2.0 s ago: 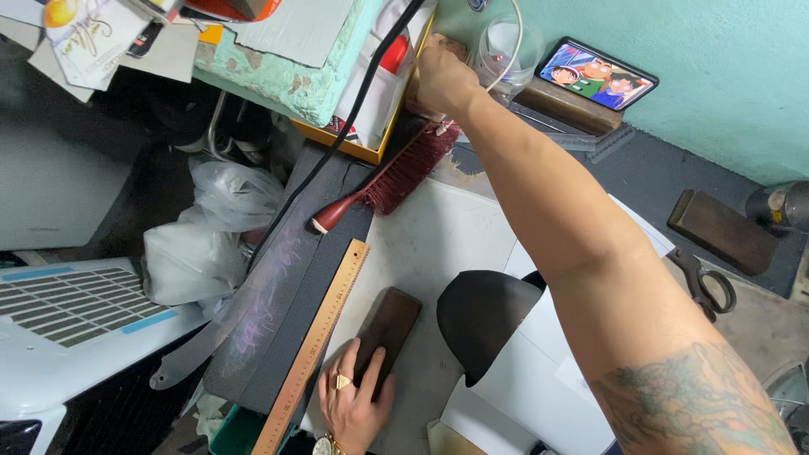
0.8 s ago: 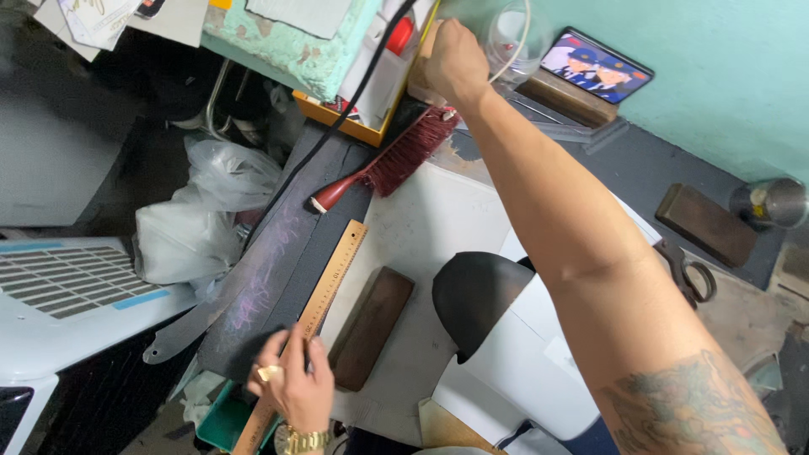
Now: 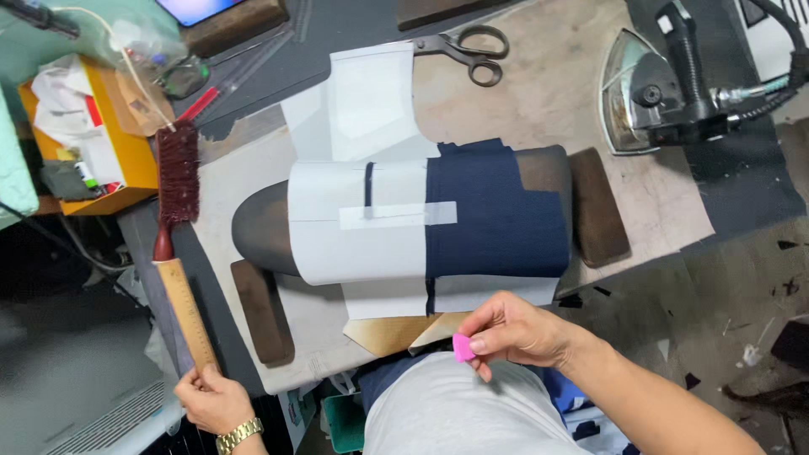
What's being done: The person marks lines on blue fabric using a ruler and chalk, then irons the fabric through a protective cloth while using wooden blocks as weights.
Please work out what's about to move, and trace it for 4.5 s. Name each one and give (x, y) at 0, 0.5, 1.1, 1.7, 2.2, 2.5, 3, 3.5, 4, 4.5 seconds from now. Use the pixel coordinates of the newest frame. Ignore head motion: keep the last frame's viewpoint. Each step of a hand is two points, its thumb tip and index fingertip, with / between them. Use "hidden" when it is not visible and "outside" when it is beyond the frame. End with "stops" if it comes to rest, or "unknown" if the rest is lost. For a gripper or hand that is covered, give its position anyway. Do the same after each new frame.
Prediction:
wooden ruler: (200, 354) (274, 232) (280, 210) (277, 205) (274, 202) (270, 200) (264, 198) (211, 220) (341, 234) (340, 236)
pink tailor's chalk: (463, 346) (459, 321) (467, 251) (446, 215) (438, 225) (388, 219) (373, 214) (373, 258) (494, 186) (511, 121)
left hand: (208, 367)/(200, 372) (274, 227)/(270, 209) (298, 209)/(305, 192) (312, 206)/(320, 196) (311, 205)/(320, 194) (310, 207)/(317, 195) (307, 203)/(316, 190) (217, 231)/(207, 227) (316, 253)/(304, 262) (300, 235)/(290, 248)
right hand: (468, 351)/(459, 359) (467, 322)/(459, 322) (458, 258)/(478, 238) (445, 218)/(449, 213) (438, 227)/(438, 227) (388, 222)/(386, 223) (373, 215)/(373, 220) (370, 269)/(370, 256) (488, 186)/(489, 193) (505, 126)/(505, 120)

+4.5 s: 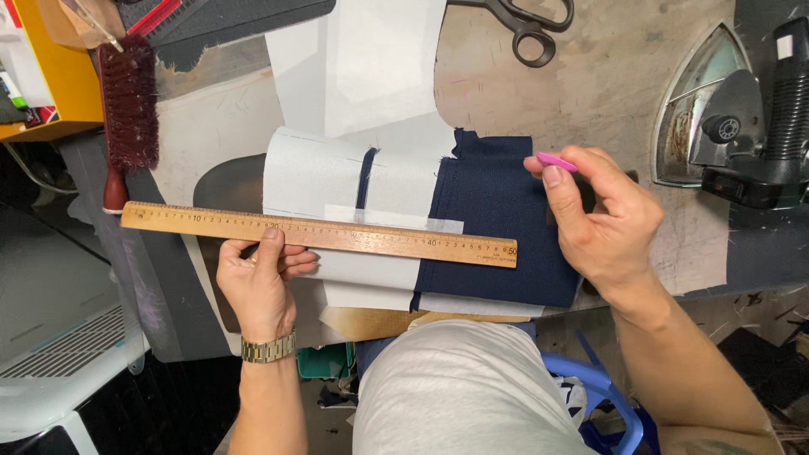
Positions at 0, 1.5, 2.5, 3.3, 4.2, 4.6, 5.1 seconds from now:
wooden ruler: (321, 234) (294, 233) (104, 266) (237, 195) stops
pink tailor's chalk: (556, 162) hidden (541, 290) (447, 291) (407, 245) (400, 234) (400, 234)
left hand: (274, 227)/(261, 236) (277, 223)/(267, 234) outside (281, 199)/(298, 189) stops
right hand: (547, 165)/(549, 158) (294, 213)/(303, 216) (530, 301)/(528, 295) (443, 295)/(453, 285) (406, 252)/(410, 250) (400, 240)/(398, 244) (399, 238)/(398, 242)

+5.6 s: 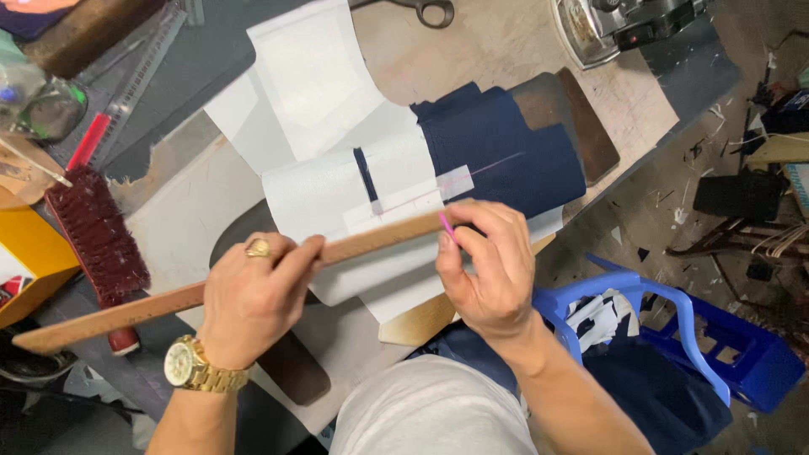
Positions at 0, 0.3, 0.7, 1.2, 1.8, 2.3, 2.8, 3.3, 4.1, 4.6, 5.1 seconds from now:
wooden ruler: (253, 276) (330, 248) (302, 229) (304, 226) (304, 228) (299, 228) (295, 228) (266, 218) (229, 324) stops
pink tailor's chalk: (447, 225) (535, 166) (523, 164) (509, 162) (501, 151) (474, 200) (333, 229) (338, 254) (199, 99) outside (466, 160)
navy fabric piece with white interfacing: (404, 177) (404, 177) (404, 177) (404, 177) (404, 177) (404, 177) (404, 177) (404, 177) (397, 182) (326, 229) (382, 187)
left hand: (314, 257)/(320, 243) (301, 250)/(292, 232) (287, 237)/(285, 220) (286, 237)/(287, 217) (283, 240)/(284, 222) (282, 235)/(284, 219) (279, 235)/(281, 219) (252, 231)/(246, 209) (395, 303)/(396, 323) outside/(498, 398) (389, 274)/(359, 249)
right hand: (443, 231)/(447, 236) (532, 172)/(529, 178) (518, 168)/(522, 159) (511, 164)/(518, 157) (503, 154)/(507, 144) (475, 205)/(478, 195) (337, 235)/(338, 239) (338, 257)/(345, 256) (195, 103)/(223, 103) outside (461, 169)/(466, 164)

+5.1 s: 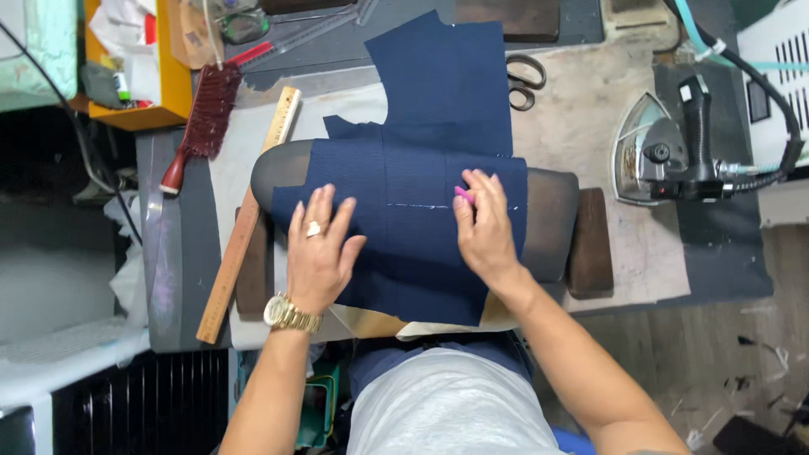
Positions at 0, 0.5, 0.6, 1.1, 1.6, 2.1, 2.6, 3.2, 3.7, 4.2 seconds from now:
wooden ruler: (249, 212) (261, 185) (246, 198) (313, 166) (321, 166) (324, 165) (324, 165) (323, 167) (317, 158) (315, 157)
pink tailor's chalk: (464, 193) (517, 210) (528, 216) (498, 231) (482, 234) (479, 235) (474, 234) (474, 235) (466, 237) (450, 216)
navy fabric piece with white interfacing: (404, 196) (427, 186) stops
left hand: (360, 232)/(351, 200) (255, 198)/(252, 197) (251, 195)/(245, 197) (317, 183)/(328, 165) (321, 182)/(330, 167) (327, 182)/(337, 165) stops
right hand: (457, 196)/(464, 197) (509, 207)/(507, 199) (518, 217)/(520, 211) (489, 234)/(497, 225) (474, 233)/(484, 229) (473, 233)/(475, 231) (468, 233)/(472, 230) (468, 236)/(473, 231) (453, 249)/(472, 229) (448, 222)/(455, 212)

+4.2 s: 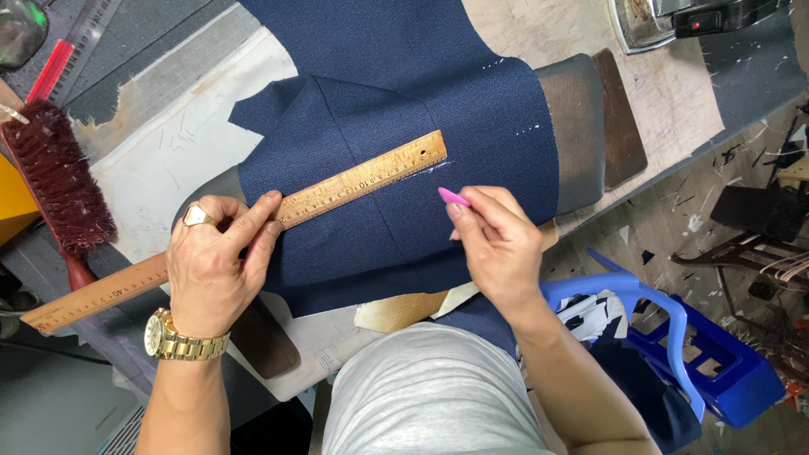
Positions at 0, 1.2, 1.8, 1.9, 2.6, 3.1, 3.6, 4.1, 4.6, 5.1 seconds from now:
wooden ruler: (244, 229) (240, 231) (245, 229) (245, 226) (257, 220) (256, 220) (247, 223) (237, 226) (208, 192) (289, 253)
pink tailor's chalk: (453, 197) (415, 182) (455, 183) (477, 171) (483, 157) (477, 151) (377, 208) (351, 205) (381, 228) (536, 118)
left hand: (272, 219)/(276, 196) (272, 220)/(275, 196) (282, 219)/(281, 195) (286, 215)/(286, 195) (290, 210)/(291, 188) (290, 209)/(294, 188) (290, 209)/(290, 190) (285, 210)/(287, 188) (188, 222)/(179, 204) (262, 260)/(252, 271)
right hand: (454, 207)/(457, 190) (418, 185)/(417, 186) (454, 189)/(457, 190) (475, 181)/(479, 175) (484, 164)/(489, 153) (480, 157)/(481, 144) (382, 218)/(384, 213) (356, 210)/(356, 215) (379, 232)/(379, 233) (535, 125)/(535, 124)

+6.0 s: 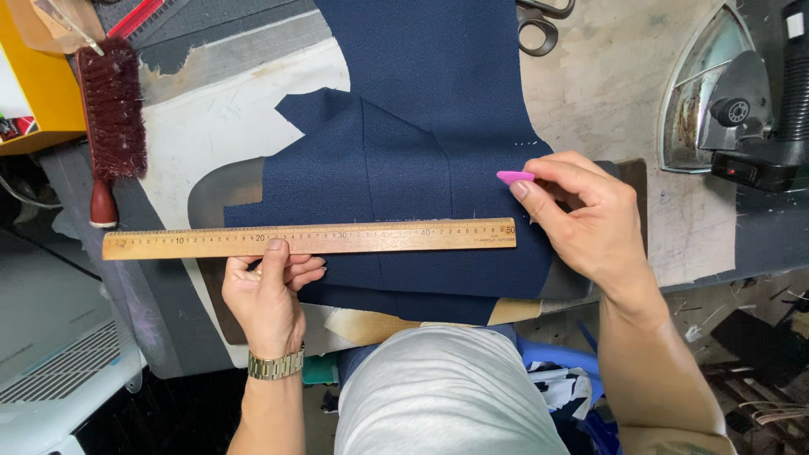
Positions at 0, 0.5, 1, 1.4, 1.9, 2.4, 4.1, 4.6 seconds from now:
wooden ruler: (311, 239) (306, 237) (304, 238) (306, 237) (301, 237) (92, 353) (167, 329) (167, 329)
pink tailor's chalk: (514, 177) (485, 165) (373, 215) (347, 220) (454, 217) (431, 171) hidden hidden
left hand: (276, 238)/(265, 249) (274, 235)/(264, 246) (274, 235)/(264, 248) (275, 235)/(266, 245) (273, 235)/(263, 246) (7, 358)/(2, 335) (410, 453)/(432, 442) (376, 333)/(338, 314)
right hand: (518, 183)/(519, 169) (488, 170)/(487, 163) (379, 217)/(370, 210) (351, 223)/(357, 224) (467, 223)/(471, 226) (436, 179)/(432, 175) (626, 193)/(637, 174) (557, 289)/(556, 272)

